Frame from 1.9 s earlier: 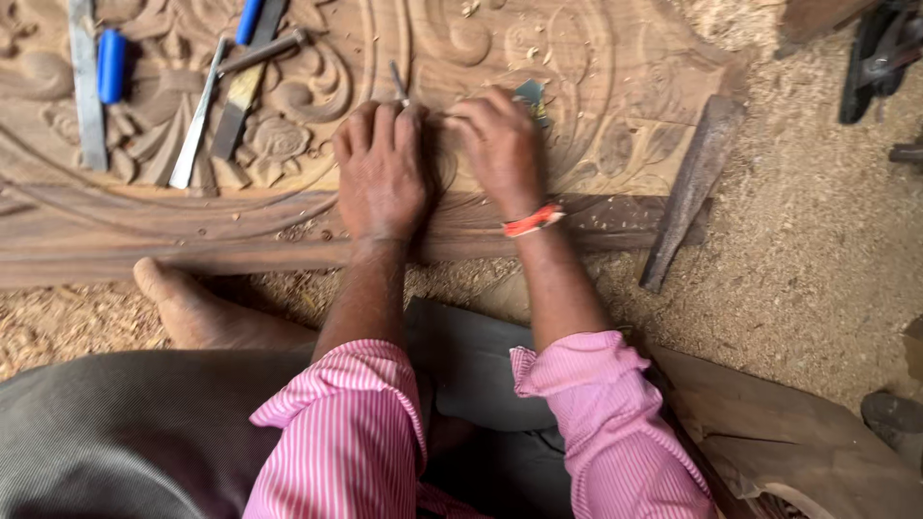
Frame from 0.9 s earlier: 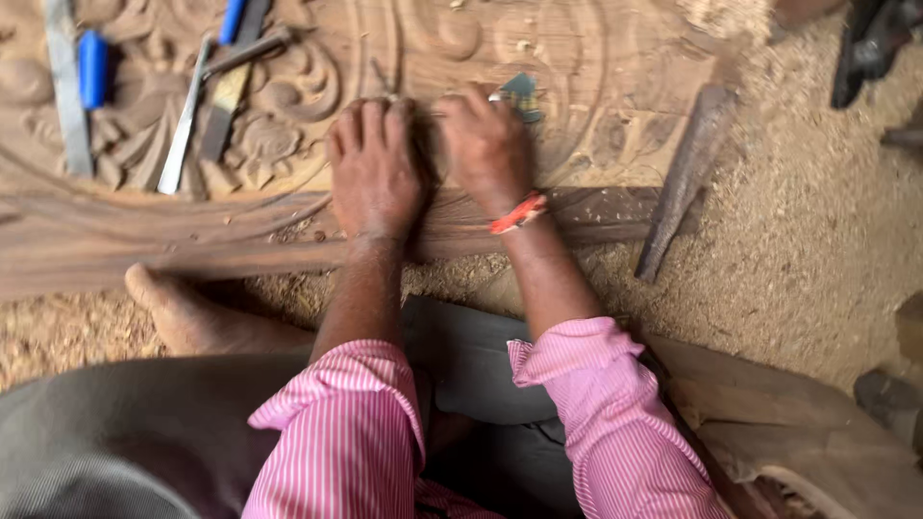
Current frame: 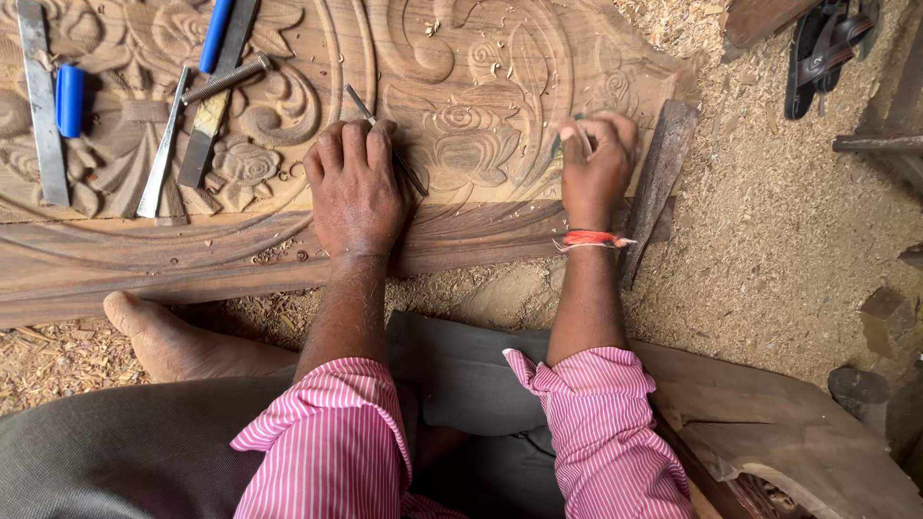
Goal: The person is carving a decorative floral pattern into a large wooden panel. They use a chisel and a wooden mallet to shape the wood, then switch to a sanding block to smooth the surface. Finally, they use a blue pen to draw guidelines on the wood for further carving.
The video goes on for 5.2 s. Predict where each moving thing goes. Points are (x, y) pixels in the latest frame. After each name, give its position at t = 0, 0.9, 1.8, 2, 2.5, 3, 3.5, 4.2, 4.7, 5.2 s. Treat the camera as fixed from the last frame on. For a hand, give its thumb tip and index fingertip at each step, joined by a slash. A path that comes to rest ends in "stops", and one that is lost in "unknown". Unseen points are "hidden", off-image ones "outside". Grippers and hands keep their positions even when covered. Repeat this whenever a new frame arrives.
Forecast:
small reddish-brown sandpaper piece: (584, 141) hidden hidden (510, 157) hidden hidden hidden (521, 160) stops
green and yellow abrasive disc fragment: (562, 140) (590, 122) (584, 134) stops
right hand: (556, 124)/(562, 126) (548, 122)/(548, 120) (511, 142)/(514, 149) (505, 152)/(515, 153) (499, 153)/(511, 155) (499, 146)/(508, 145) (502, 140)/(511, 138) (526, 135)/(528, 139) (515, 141)/(521, 146) (516, 138)/(521, 142)

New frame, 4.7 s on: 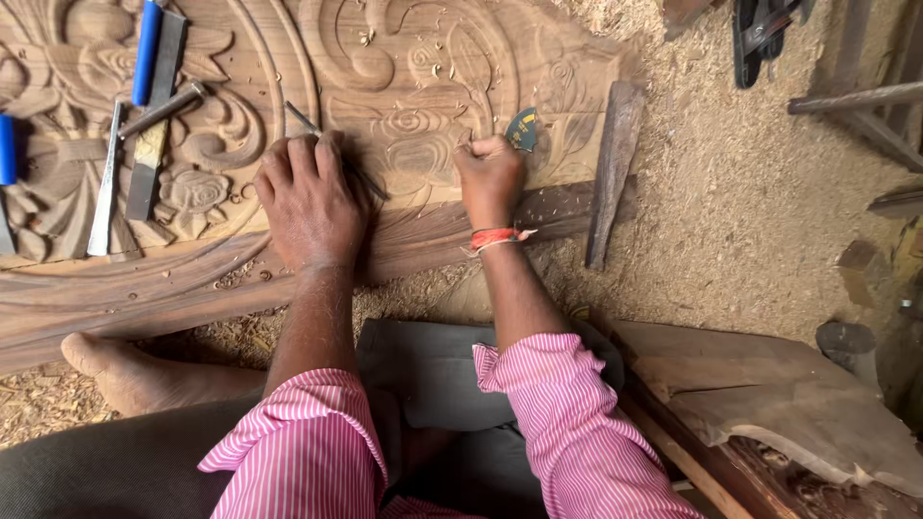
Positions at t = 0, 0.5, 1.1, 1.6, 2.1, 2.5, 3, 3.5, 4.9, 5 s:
small reddish-brown sandpaper piece: (470, 148) (468, 154) (474, 125) (465, 129) (461, 113) (455, 121) (459, 113) (457, 127) (411, 156) (413, 151)
right hand: (464, 138)/(471, 141) (465, 135)/(470, 138) (466, 120)/(468, 127) (455, 119)/(459, 118) (449, 114)/(453, 112) (445, 116)/(448, 112) (448, 112)/(453, 114) (444, 119)/(452, 122) (397, 156)/(403, 155) (403, 148)/(409, 147)

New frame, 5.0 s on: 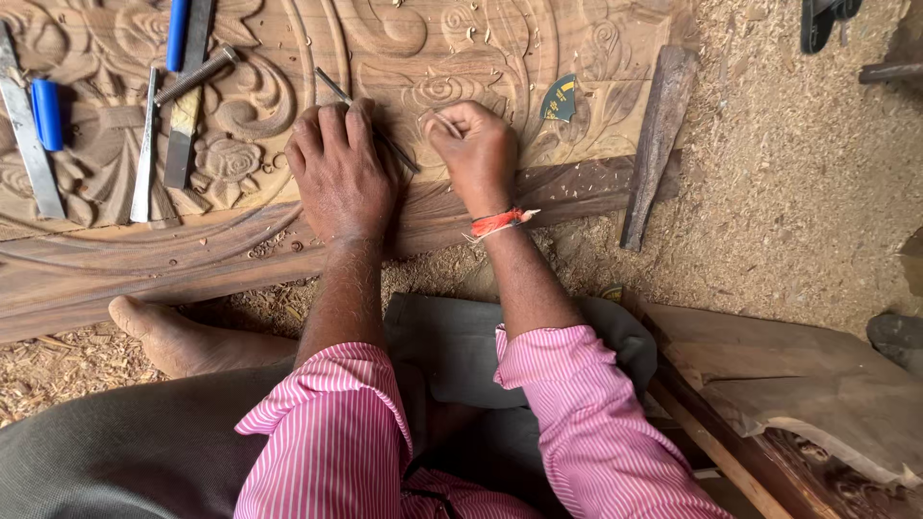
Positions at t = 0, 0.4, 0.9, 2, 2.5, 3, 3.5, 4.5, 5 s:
small reddish-brown sandpaper piece: (447, 127) (461, 119) (481, 123) (464, 138) (449, 146) (429, 137) (435, 135) (418, 111) (514, 119)
right hand: (437, 123)/(443, 123) (444, 117)/(449, 113) (471, 117)/(476, 123) (444, 141)/(454, 138) (437, 145)/(450, 139) (412, 129)/(429, 131) (412, 119)/(428, 119) (399, 113)/(407, 109) (495, 115)/(507, 113)

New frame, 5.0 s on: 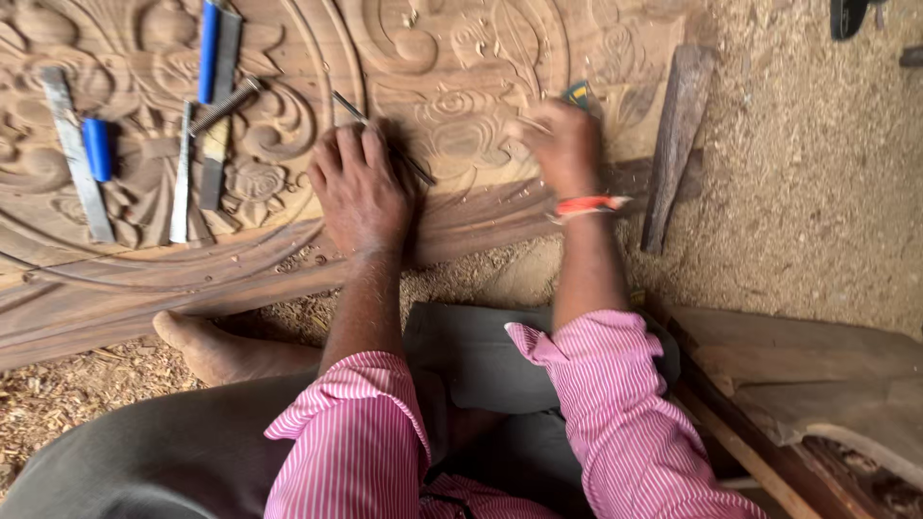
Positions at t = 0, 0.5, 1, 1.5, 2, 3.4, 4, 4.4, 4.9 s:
blue pen: (208, 50) (208, 50) (208, 50) (208, 50) (208, 50) (529, 235) (607, 278) (569, 264) (511, 204)
small reddish-brown sandpaper piece: (531, 125) (591, 154) stops
thin dark metal chisel: (384, 138) (376, 125) (398, 168) stops
left hand: (384, 150)/(367, 122) (403, 159)/(376, 128) (351, 128)/(339, 116) (363, 138)/(352, 139) outside (512, 175)/(502, 189) (501, 273)/(472, 236) (458, 252)/(437, 215) (437, 225)/(380, 193)
right hand: (512, 123)/(523, 120) (572, 152)/(588, 137) (540, 218)/(545, 198) (557, 162)/(571, 143) (579, 147)/(583, 150) (510, 255)/(578, 185) (599, 226)/(568, 205) (532, 232)/(524, 229) (474, 188)/(476, 181)

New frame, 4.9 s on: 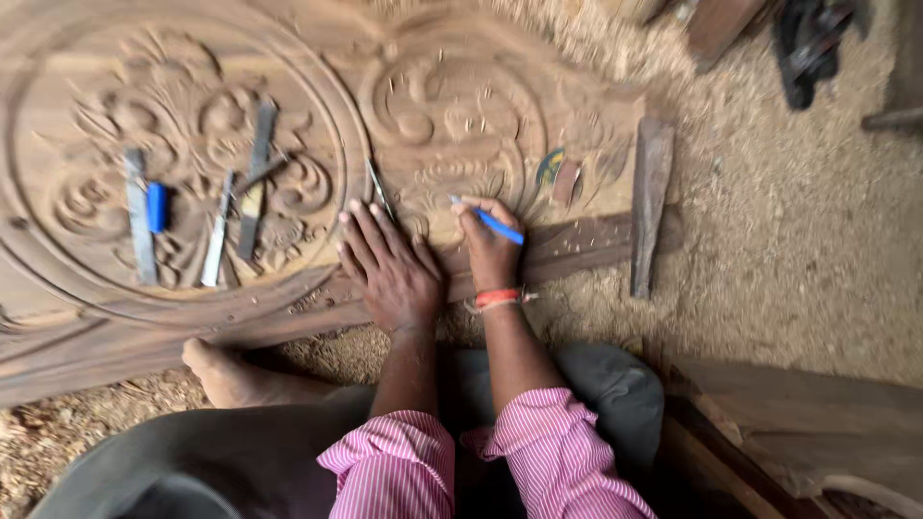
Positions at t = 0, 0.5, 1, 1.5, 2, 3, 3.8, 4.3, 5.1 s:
blue pen: (492, 222) (485, 202) (486, 204) (489, 207) (492, 211) (489, 203) (492, 203) (499, 201) (509, 200)
right hand: (458, 208)/(460, 203) (454, 193)/(457, 185) (454, 195)/(458, 187) (457, 200)/(459, 192) (459, 203)/(461, 201) (456, 197)/(459, 187) (462, 191)/(464, 183) (470, 189)/(472, 182) (481, 186)/(484, 179)

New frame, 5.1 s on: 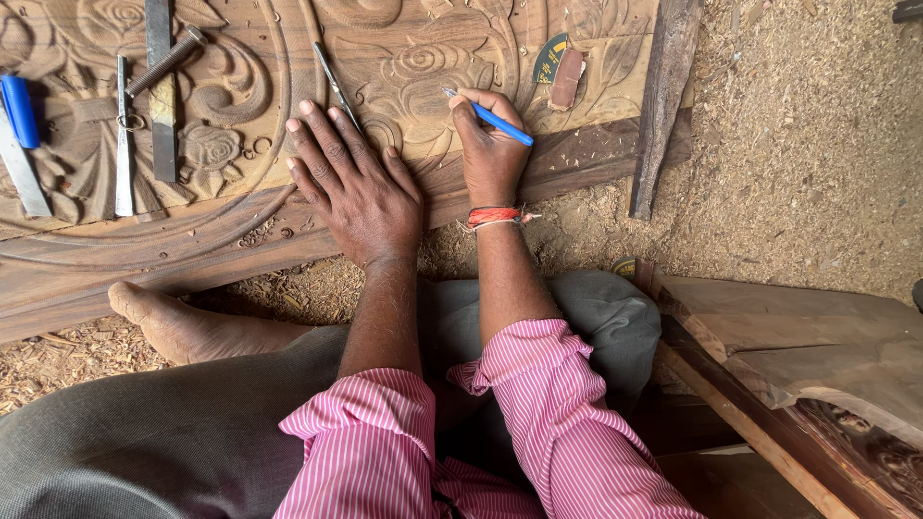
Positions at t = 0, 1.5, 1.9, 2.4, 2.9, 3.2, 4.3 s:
blue pen: (493, 120) (516, 128) (509, 128) (510, 131) (536, 131) (546, 119) (483, 128)
left hand: (389, 146)/(327, 109) (388, 145)/(328, 108) (388, 143)/(328, 106) (390, 141)/(327, 106) (400, 152)/(353, 110) (403, 137)/(343, 97) (386, 145)/(320, 108)
right hand: (458, 101)/(461, 92) (482, 108)/(484, 99) (474, 110)/(476, 103) (471, 116)/(473, 113) (495, 115)/(500, 110) (510, 98)/(513, 90) (446, 122)/(449, 115)

